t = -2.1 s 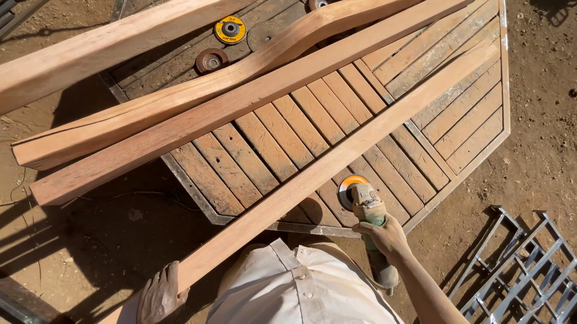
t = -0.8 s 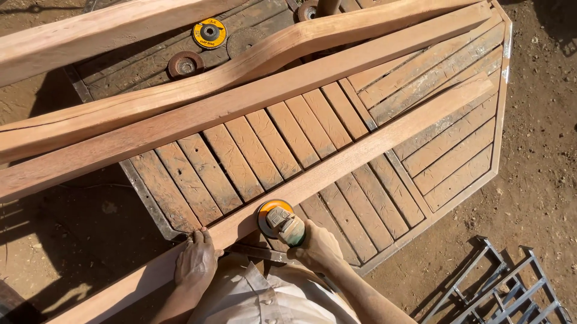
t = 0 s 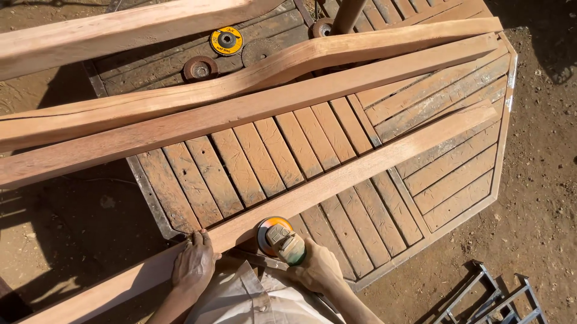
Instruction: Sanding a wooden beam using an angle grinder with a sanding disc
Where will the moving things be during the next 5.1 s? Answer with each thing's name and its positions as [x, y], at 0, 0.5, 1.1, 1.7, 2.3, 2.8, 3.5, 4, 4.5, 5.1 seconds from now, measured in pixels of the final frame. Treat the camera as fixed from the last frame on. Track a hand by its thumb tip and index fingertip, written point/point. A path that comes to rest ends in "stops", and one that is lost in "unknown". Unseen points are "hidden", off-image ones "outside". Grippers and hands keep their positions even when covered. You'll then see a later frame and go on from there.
green angle grinder with orange sanding disc: [291, 249] [403, 198] [359, 210] [245, 254] [283, 245] [326, 238] [339, 227] [335, 226] [431, 174] [454, 161]
long straight pale wooden beam: [288, 203] [288, 204] [285, 204] [281, 206] [271, 208] [260, 217] [278, 208] [303, 195] [306, 196] [310, 194]
left hand: [218, 255]/[203, 229] [219, 253]/[204, 230] [197, 267]/[183, 235] [176, 276]/[156, 244] [177, 276]/[160, 243] [174, 278]/[160, 242] [179, 278]/[161, 241] [259, 237]/[245, 203] [263, 234]/[252, 199] [265, 235]/[254, 199]
right hand: [295, 267]/[308, 250] [383, 203]/[390, 202] [344, 218]/[352, 214] [248, 272]/[262, 247] [270, 260]/[280, 246] [309, 242]/[317, 243] [323, 235]/[332, 234] [331, 241]/[338, 225] [412, 179]/[418, 179] [432, 165]/[440, 165]

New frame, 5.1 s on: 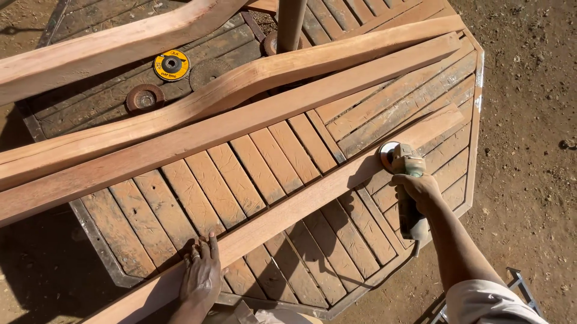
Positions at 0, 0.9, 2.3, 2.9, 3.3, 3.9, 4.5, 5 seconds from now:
green angle grinder with orange sanding disc: [410, 183] [386, 210] [429, 181] [390, 210] [351, 236] [376, 212] [296, 319] outside
long straight pale wooden beam: [272, 221] [267, 225] [266, 226] [265, 228] [266, 228] [267, 226] [249, 238] [256, 254]
left hand: [226, 271]/[211, 234] [224, 267]/[212, 233] [229, 269]/[212, 232] [228, 270]/[212, 233] [230, 269]/[213, 233] [232, 269]/[216, 232] [220, 271]/[220, 234] [213, 294]/[214, 262]
right hand: [388, 187]/[398, 187] [370, 216]/[377, 214] [408, 183]/[417, 182] [371, 212]/[379, 212] [339, 246]/[345, 237] [355, 216]/[364, 217] outside outside

